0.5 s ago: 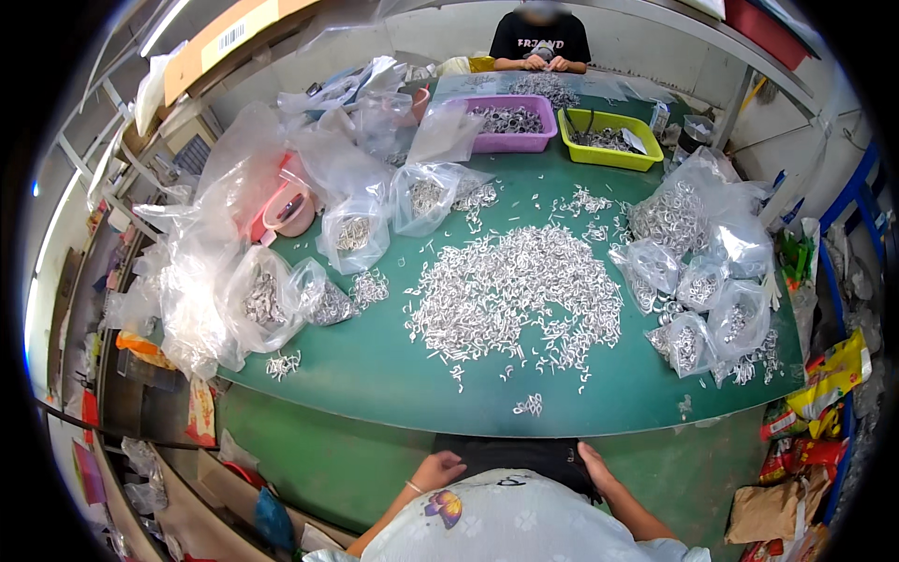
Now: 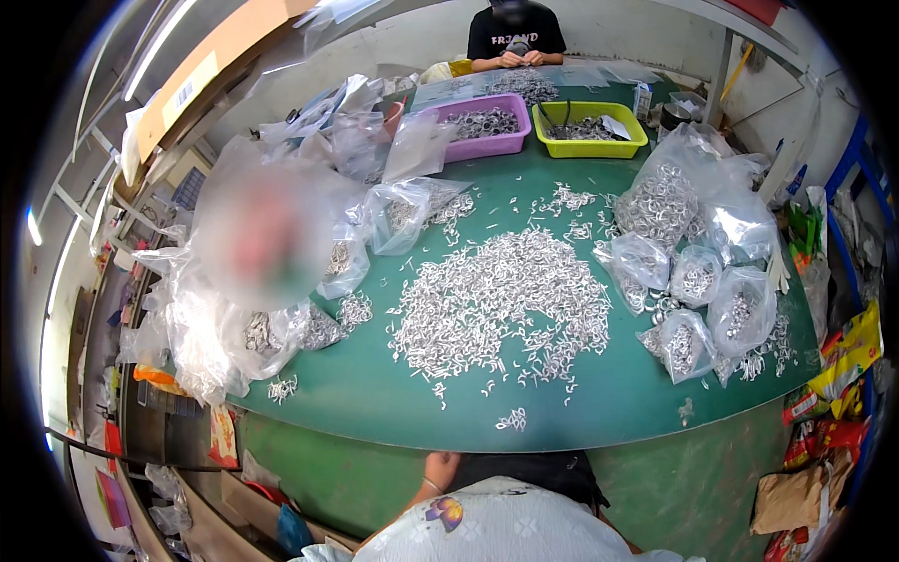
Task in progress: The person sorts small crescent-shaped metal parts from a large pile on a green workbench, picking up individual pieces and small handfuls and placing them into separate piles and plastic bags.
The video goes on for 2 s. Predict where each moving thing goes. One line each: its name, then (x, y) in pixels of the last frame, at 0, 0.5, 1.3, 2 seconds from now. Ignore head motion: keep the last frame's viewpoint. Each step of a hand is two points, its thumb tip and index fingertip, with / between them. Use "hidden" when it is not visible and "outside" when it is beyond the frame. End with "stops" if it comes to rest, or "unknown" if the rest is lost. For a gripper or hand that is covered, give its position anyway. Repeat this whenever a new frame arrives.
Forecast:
left hand: (457, 449)/(455, 448) (476, 475)/(477, 465) (523, 436)/(518, 404) (499, 443)/(531, 448)
right hand: (583, 466)/(568, 471) (595, 513)/(588, 517) (572, 414)/(574, 399) (516, 474)/(502, 445)

